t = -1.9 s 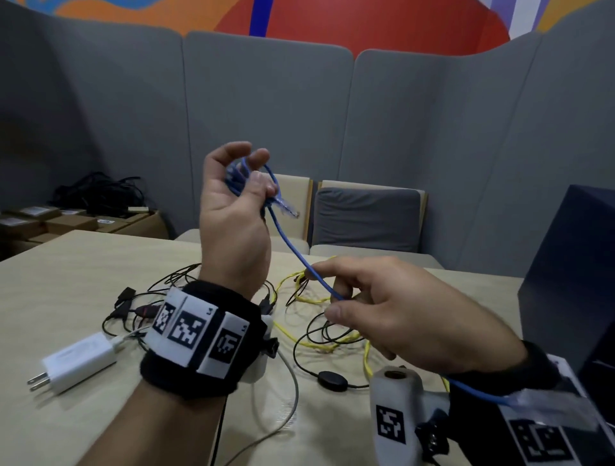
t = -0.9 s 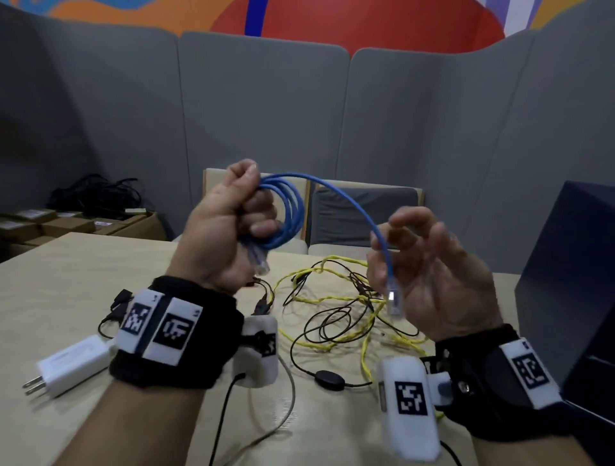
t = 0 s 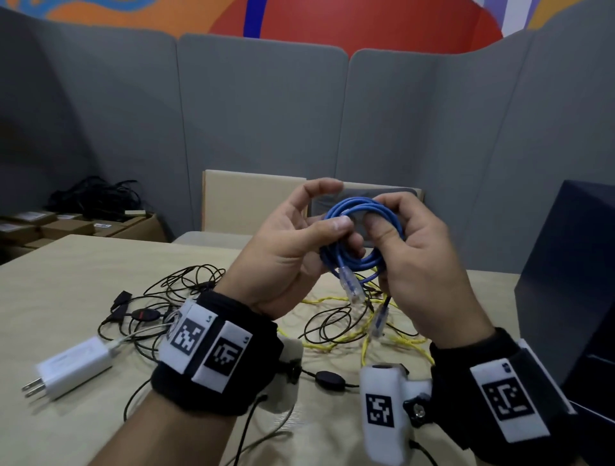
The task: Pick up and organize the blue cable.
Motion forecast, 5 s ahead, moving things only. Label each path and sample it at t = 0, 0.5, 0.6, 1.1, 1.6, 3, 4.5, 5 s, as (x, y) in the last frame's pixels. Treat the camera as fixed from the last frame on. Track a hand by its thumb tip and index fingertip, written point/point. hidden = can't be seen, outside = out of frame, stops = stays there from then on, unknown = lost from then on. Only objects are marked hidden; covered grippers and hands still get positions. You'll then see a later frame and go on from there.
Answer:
blue ethernet cable: (359, 235) (357, 234) (354, 234) (337, 218) (354, 222) (302, 209) (344, 221) (333, 214)
left hand: (348, 224)/(346, 189) (332, 198)/(347, 192) (332, 198)/(356, 195) (305, 179)/(333, 181) (327, 186)/(353, 184) (275, 181)/(296, 177) (322, 191)/(343, 192) (320, 198)/(340, 197)
right hand: (365, 209)/(360, 212) (358, 223)/(351, 209) (360, 222)/(352, 209) (366, 230)/(360, 234) (382, 210)/(362, 214) (340, 247)/(341, 246) (366, 243)/(385, 210) (338, 247)/(323, 222)

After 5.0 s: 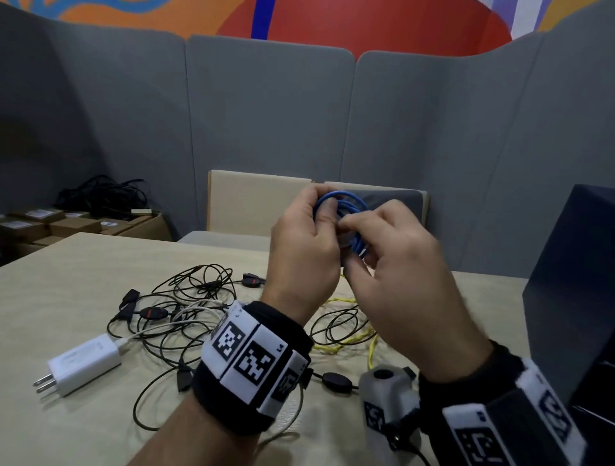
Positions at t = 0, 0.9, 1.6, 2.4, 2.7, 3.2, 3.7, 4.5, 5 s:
blue ethernet cable: (344, 216) (359, 231) (347, 206) (367, 223) (368, 222) (356, 216) (366, 255) (402, 249) (381, 250)
left hand: (331, 199)/(351, 199) (345, 210)/(369, 198) (323, 190)/(340, 176) (332, 179)/(356, 182) (333, 181)/(360, 181) (321, 177)/(341, 183) (353, 196)/(365, 224) (385, 206)/(389, 234) (369, 197)/(372, 214)
right hand: (349, 249)/(334, 224) (425, 183)/(414, 192) (345, 258)/(342, 253) (364, 249)/(358, 227) (367, 237)/(359, 222) (353, 220)/(394, 196) (360, 221)/(363, 227) (459, 163)/(450, 179) (386, 200)/(382, 206)

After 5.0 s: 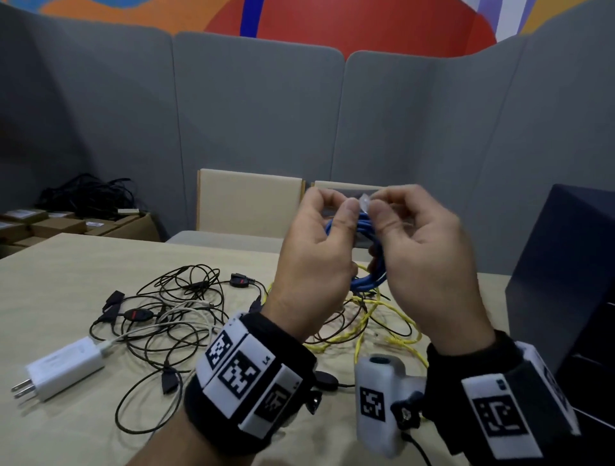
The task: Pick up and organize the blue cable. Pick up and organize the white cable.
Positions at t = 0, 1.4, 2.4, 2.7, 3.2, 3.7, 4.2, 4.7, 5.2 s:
blue ethernet cable: (363, 250) (357, 247) (444, 347) (464, 411) outside outside outside outside outside
left hand: (351, 197)/(354, 214) (356, 200)/(357, 207) (416, 280)/(420, 263) (430, 306)/(437, 283) (465, 402)/(460, 315) (461, 465)/(446, 391) outside outside outside/(481, 456)
right hand: (368, 200)/(364, 206) (365, 229)/(362, 218) (454, 277)/(446, 290) (425, 339)/(429, 307) (497, 428)/(430, 405) (472, 420)/(463, 419) outside outside outside

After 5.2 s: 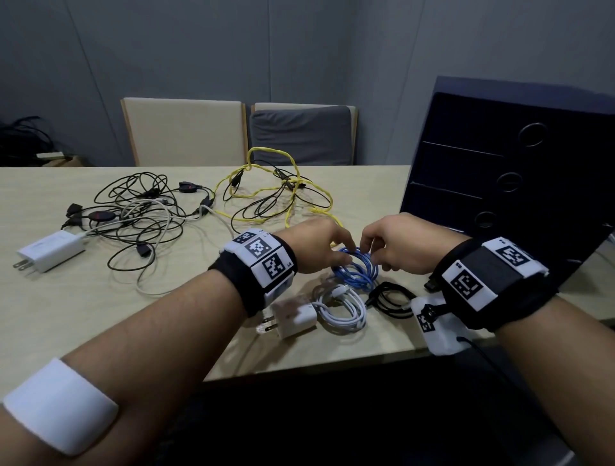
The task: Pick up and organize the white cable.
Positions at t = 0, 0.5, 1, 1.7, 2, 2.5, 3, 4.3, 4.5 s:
white cable with charger plug: (149, 229) (149, 229) (149, 229) (166, 147) (173, 77) (139, 106) (145, 90) (232, 128) (244, 129)
left hand: (352, 257)/(354, 247) (291, 215)/(290, 203) (198, 239)/(197, 226) (182, 250)/(179, 250) (172, 206)/(164, 219) (184, 164)/(163, 121) (99, 71)/(106, 98) (183, 131)/(192, 146) (200, 122)/(212, 133)
right hand: (367, 257)/(361, 255) (329, 229)/(331, 228) (251, 234)/(244, 225) (196, 148)/(195, 145) (220, 47)/(224, 38) (192, 77)/(183, 87) (216, 125)/(239, 147) (273, 152)/(279, 171) (250, 158)/(277, 153)

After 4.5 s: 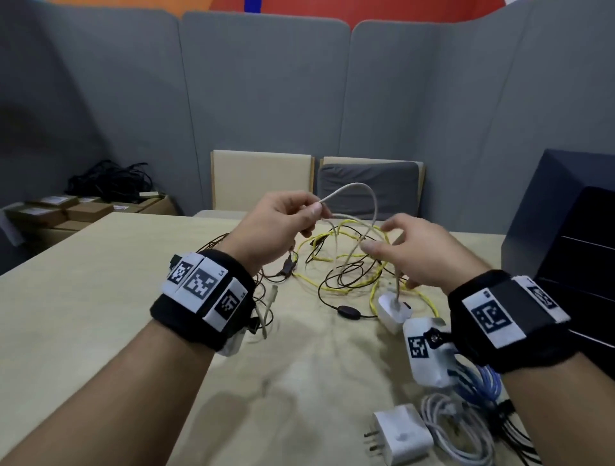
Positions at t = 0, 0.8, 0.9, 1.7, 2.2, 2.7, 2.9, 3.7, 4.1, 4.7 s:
white cable with charger plug: (363, 216) (350, 194) (350, 182) (350, 179) (355, 180) (361, 183) (354, 182) (327, 215) (321, 220) (352, 221)
left hand: (319, 206)/(331, 219) (324, 208)/(322, 217) (321, 194)/(323, 200) (338, 208)/(338, 215) (353, 209)/(356, 212) (354, 208)/(356, 223) (358, 210)/(371, 202) (303, 157)/(324, 149) (291, 158)/(320, 165) (351, 219)/(359, 235)
right hand: (359, 240)/(382, 233) (383, 171)/(377, 183) (385, 170)/(380, 186) (387, 176)/(381, 190) (366, 192)/(366, 153) (388, 166)/(387, 179) (384, 174)/(383, 186) (332, 239)/(331, 240) (335, 243)/(330, 246) (346, 216)/(372, 214)

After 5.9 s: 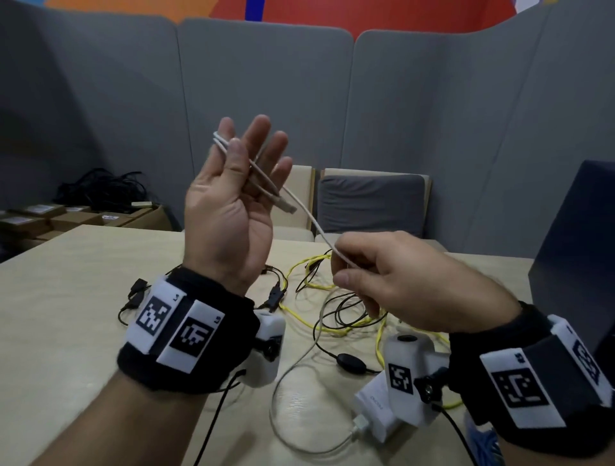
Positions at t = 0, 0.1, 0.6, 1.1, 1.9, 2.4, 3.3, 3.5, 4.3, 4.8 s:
white cable with charger plug: (288, 197) (283, 198) (359, 207) (349, 191) (289, 179) (342, 251) (345, 233) (337, 220) (320, 207) (324, 212)
left hand: (239, 146)/(243, 120) (244, 150)/(235, 123) (342, 202)/(365, 232) (306, 158)/(349, 151) (304, 174)/(286, 131) (352, 200)/(343, 249) (319, 178)/(320, 219) (311, 173)/(328, 199) (324, 200)/(341, 196) (324, 198)/(341, 222)
right hand: (327, 273)/(343, 277) (323, 276)/(338, 281) (387, 183)/(390, 198) (363, 208)/(362, 214) (324, 265)/(326, 269) (336, 227)/(338, 207) (353, 215)/(357, 211) (357, 211)/(353, 219) (330, 250)/(336, 263) (327, 248)/(331, 257)

